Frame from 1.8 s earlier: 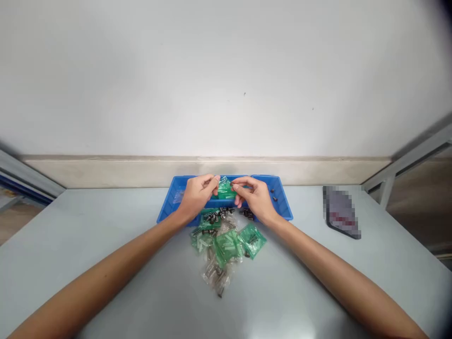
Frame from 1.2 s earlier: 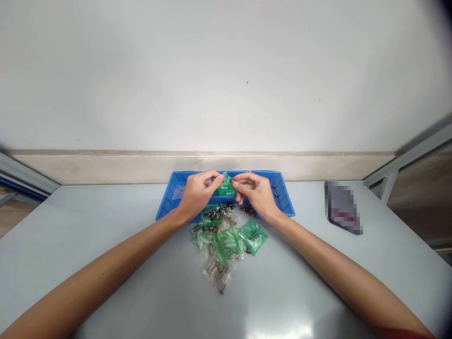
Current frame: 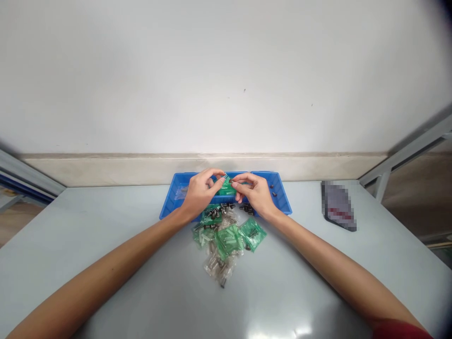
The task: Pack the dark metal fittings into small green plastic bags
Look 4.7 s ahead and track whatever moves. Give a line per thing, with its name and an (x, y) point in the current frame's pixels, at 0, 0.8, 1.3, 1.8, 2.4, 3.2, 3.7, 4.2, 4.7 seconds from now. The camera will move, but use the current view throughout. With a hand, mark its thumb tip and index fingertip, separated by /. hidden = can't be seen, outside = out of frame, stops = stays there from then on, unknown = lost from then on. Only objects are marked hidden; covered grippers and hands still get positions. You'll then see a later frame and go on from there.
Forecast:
small green plastic bag: (229, 240) (229, 240) (229, 240) (229, 240) (229, 240) (229, 240) (229, 240) (229, 240) (228, 230)
right hand: (232, 182)/(233, 182) (231, 184)/(234, 184) (231, 185)/(233, 183) (233, 184)/(234, 183) (234, 184)/(234, 182) (232, 182)/(232, 182) (266, 173)/(266, 178) (240, 244)/(236, 236) (244, 225)/(245, 233)

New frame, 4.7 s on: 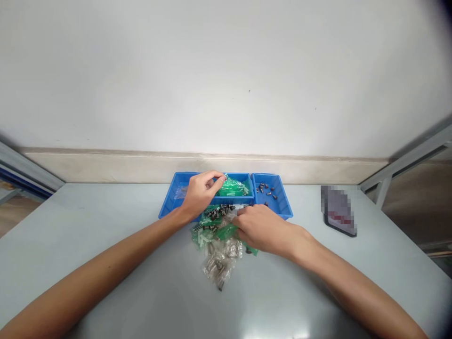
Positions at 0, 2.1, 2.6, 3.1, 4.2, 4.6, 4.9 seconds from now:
small green plastic bag: (227, 232) (228, 185) (228, 185) (227, 182) (227, 182) (228, 182) (230, 181)

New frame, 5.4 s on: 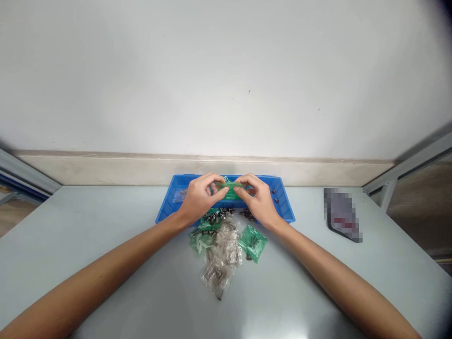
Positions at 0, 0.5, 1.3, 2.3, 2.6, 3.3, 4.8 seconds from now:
small green plastic bag: (253, 243) (253, 243) (253, 243) (253, 243) (253, 243) (253, 243) (243, 245)
left hand: (227, 189)/(224, 187) (228, 186)/(220, 193) (229, 187)/(216, 196) (229, 187)/(226, 184) (229, 188)/(224, 190) (222, 179)/(223, 174) (225, 189)/(228, 192)
right hand: (235, 188)/(233, 186) (235, 186)/(236, 186) (236, 187)/(237, 190) (237, 186)/(239, 187) (238, 186)/(239, 183) (239, 184)/(239, 186) (249, 245)/(248, 250)

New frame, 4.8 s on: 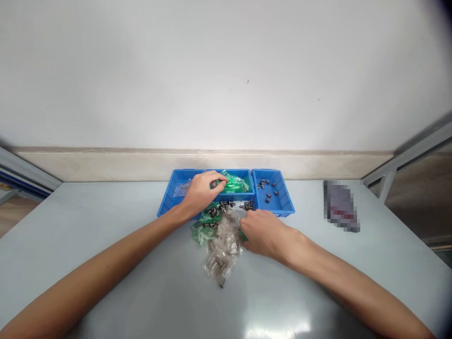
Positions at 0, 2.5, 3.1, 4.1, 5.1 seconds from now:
small green plastic bag: (244, 235) (221, 182) (223, 181) (230, 177) (231, 173)
left hand: (226, 182)/(228, 185) (230, 181)/(230, 181) (228, 179)/(225, 167) (228, 180)/(218, 193) (231, 183)/(226, 186)
right hand: (250, 236)/(249, 240) (298, 153)/(307, 136) (236, 180)/(235, 181) (234, 181)/(239, 183) (234, 181)/(247, 190)

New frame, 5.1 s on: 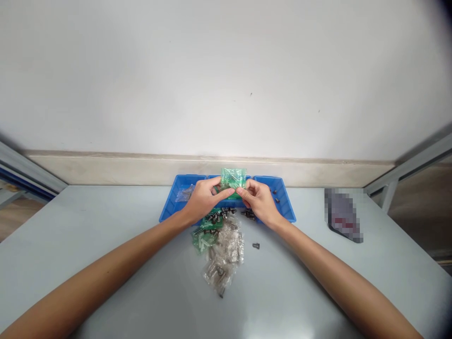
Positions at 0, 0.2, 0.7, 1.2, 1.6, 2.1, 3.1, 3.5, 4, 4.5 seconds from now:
left hand: (233, 190)/(228, 193) (233, 190)/(229, 194) (232, 188)/(230, 192) (231, 189)/(226, 196) (231, 188)/(222, 196) (230, 188)/(226, 170) (230, 186)/(229, 179) (229, 186)/(230, 181) (228, 185)/(230, 180) (228, 185)/(228, 174)
right hand: (236, 188)/(248, 197) (235, 189)/(249, 197) (235, 189)/(245, 198) (234, 191)/(236, 193) (235, 191)/(243, 198) (236, 189)/(245, 197) (238, 186)/(235, 183) (237, 187)/(233, 186) (239, 187)/(240, 172) (237, 190)/(236, 174)

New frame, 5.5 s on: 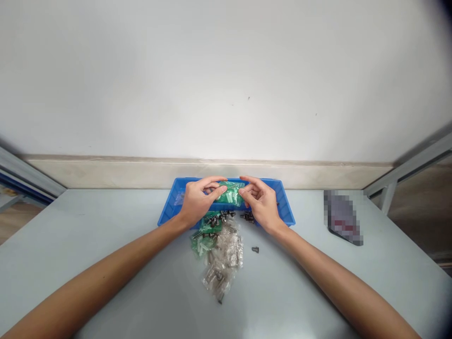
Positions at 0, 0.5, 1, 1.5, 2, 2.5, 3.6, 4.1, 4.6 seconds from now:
small green plastic bag: (232, 192) (234, 190) (230, 189) (231, 188) (232, 188) (233, 187) (246, 179) (248, 188) (242, 193)
left hand: (226, 187)/(225, 182) (227, 188)/(227, 183) (224, 185)/(223, 183) (224, 187)/(224, 185) (227, 189)/(224, 187) (227, 187)/(221, 172) (230, 191)/(230, 194) stops
right hand: (240, 189)/(239, 179) (244, 186)/(246, 182) (237, 194)/(239, 188) (239, 190)/(240, 189) (237, 191)/(239, 191) (239, 191)/(250, 168) (256, 181)/(253, 179) (250, 190)/(245, 187) (257, 189)/(258, 191)

